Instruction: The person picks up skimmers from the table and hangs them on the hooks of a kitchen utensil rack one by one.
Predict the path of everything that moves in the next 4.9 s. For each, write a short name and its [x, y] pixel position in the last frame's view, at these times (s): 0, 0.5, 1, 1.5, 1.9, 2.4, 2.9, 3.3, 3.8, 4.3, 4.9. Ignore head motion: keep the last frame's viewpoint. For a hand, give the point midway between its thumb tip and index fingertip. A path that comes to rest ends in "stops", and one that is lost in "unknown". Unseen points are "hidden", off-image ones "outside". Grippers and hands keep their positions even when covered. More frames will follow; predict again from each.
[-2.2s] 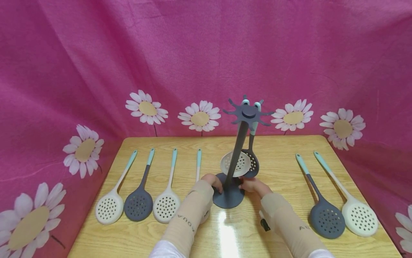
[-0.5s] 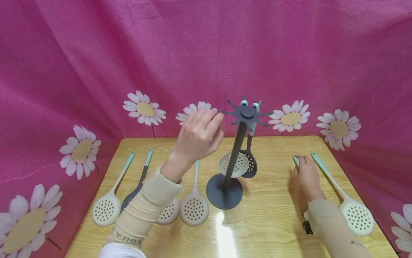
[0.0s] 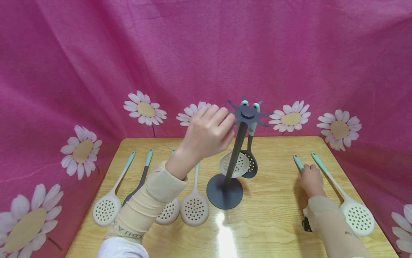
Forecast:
dark gray skimmer with mint handle: [300, 166] [300, 166] [300, 166] [299, 166] [299, 154] [297, 143] [298, 138] [293, 138] [283, 142] [280, 145] [275, 147]
right hand: [301, 169] [303, 174] [305, 175] [304, 175] [301, 162] [296, 143] [296, 133] [291, 132] [281, 138] [278, 140] [273, 142]

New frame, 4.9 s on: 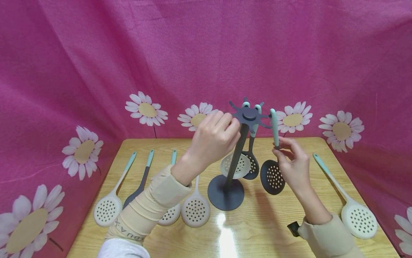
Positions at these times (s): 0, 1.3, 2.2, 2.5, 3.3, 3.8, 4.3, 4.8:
dark gray skimmer with mint handle: [277, 149] [266, 152] [267, 158] stops
white skimmer with mint handle: [348, 199] [348, 199] [348, 199] [348, 199] [348, 199] [348, 199] [335, 180] [336, 180]
right hand: [275, 143] [264, 146] [276, 140] [290, 138] [326, 152] [332, 172] [333, 181] [333, 185]

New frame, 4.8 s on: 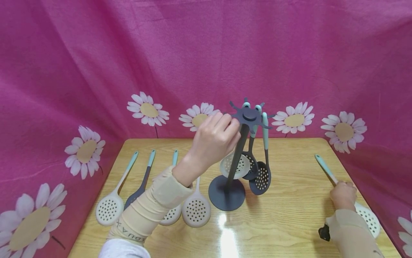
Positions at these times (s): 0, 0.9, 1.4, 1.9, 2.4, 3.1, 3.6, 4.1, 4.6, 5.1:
white skimmer with mint handle: [335, 181] [337, 183] [334, 182] [332, 165] [326, 158] [314, 158] [299, 166] [288, 169] [282, 170] [277, 170]
right hand: [335, 187] [337, 185] [335, 186] [331, 170] [324, 157] [310, 160] [296, 169] [286, 170] [281, 172] [276, 172]

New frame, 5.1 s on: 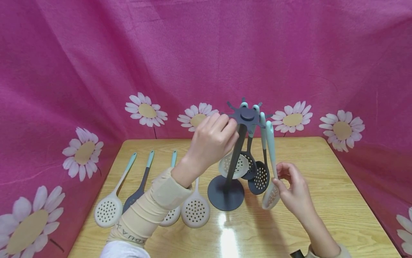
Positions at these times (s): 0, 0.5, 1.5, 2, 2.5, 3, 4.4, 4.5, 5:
white skimmer with mint handle: [275, 170] [269, 169] [257, 168] stops
left hand: [233, 127] [233, 126] [233, 127] [233, 126] [233, 127] [233, 127] [232, 127] [231, 126] [213, 120]
right hand: [275, 172] [268, 171] [257, 171] [256, 170] [275, 141] [274, 118] [267, 116] stops

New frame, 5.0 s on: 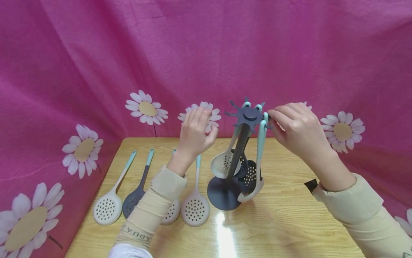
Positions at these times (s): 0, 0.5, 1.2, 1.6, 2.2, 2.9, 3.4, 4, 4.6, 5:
white skimmer with mint handle: [196, 189] [196, 189] [196, 189] [199, 192] [199, 193] [199, 191] [198, 179] [201, 143] [208, 132] [210, 131]
left hand: [214, 119] [206, 136] [203, 159] [203, 166] [201, 166] [199, 162] [199, 150] [204, 132] [208, 123] [211, 122]

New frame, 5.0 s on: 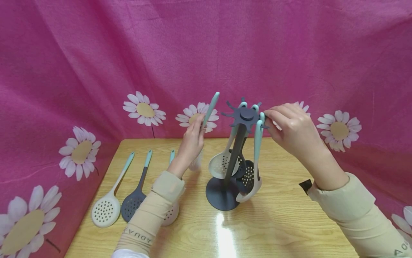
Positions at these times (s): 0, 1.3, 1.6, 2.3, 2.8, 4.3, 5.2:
white skimmer with mint handle: [201, 132] [214, 136] [217, 138] [218, 140] [218, 141] [215, 145] [215, 145]
left hand: [208, 122] [220, 130] [222, 131] [224, 134] [223, 134] [179, 155] [176, 169]

